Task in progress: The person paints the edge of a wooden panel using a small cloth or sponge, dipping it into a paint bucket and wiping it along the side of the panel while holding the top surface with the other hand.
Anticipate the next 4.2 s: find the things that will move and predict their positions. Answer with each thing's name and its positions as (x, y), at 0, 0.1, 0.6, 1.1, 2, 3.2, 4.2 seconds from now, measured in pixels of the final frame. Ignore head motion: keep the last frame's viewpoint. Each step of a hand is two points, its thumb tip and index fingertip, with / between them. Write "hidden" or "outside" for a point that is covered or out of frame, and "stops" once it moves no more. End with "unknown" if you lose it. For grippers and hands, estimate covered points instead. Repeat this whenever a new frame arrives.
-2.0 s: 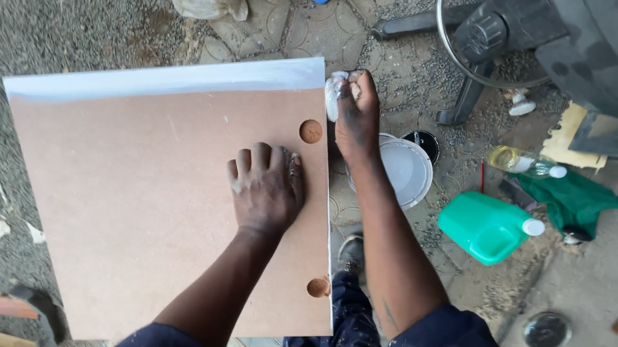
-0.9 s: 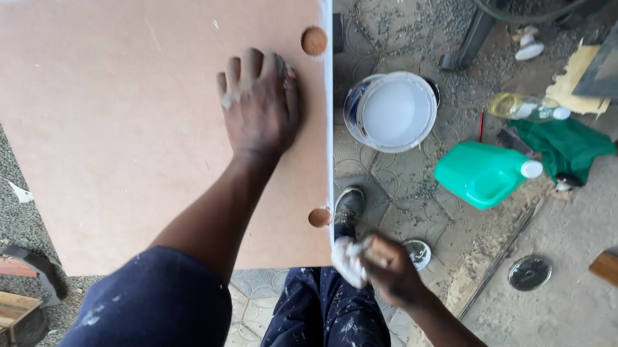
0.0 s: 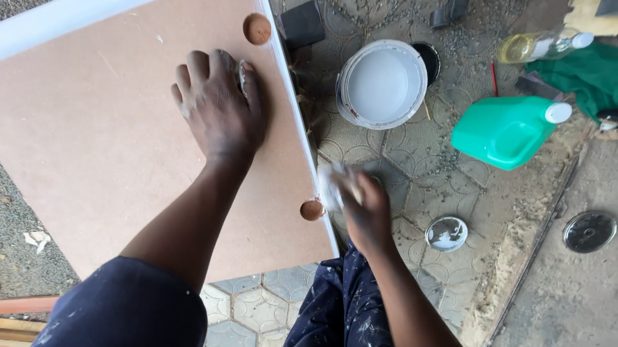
white paint-soaked cloth pad: (334, 187) (311, 103) (333, 170) outside outside (385, 76) (375, 88)
right hand: (336, 180)/(338, 180) (313, 100)/(314, 96) (321, 143)/(310, 146) outside outside (379, 77)/(385, 65) (378, 76)/(379, 76)

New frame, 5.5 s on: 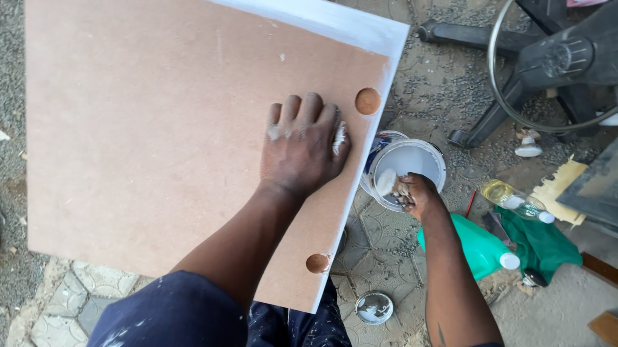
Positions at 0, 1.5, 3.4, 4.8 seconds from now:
white paint-soaked cloth pad: (389, 183) (404, 182) outside (396, 57)
right hand: (401, 178)/(404, 185) (426, 189)/(410, 163) outside (415, 48)/(412, 60)

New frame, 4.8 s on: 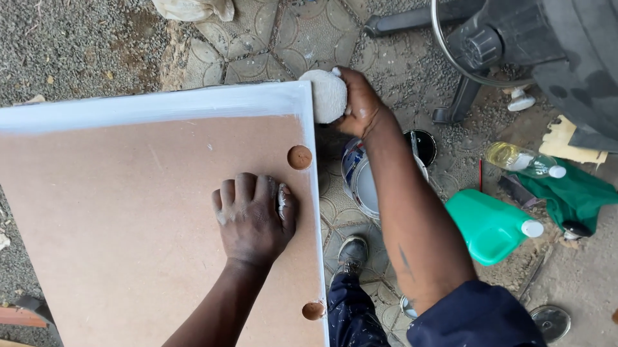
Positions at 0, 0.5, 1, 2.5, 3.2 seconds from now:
white paint-soaked cloth pad: (325, 95) (324, 98) (338, 295) (331, 253) (340, 166)
left hand: (285, 190)/(271, 196) (289, 187)/(271, 196) (286, 191)/(268, 196) (314, 249)/(288, 234) (312, 249)/(285, 234)
right hand: (339, 82)/(341, 92) (331, 94)/(330, 87) (347, 294)/(344, 281) (337, 261)/(340, 261) (351, 170)/(350, 157)

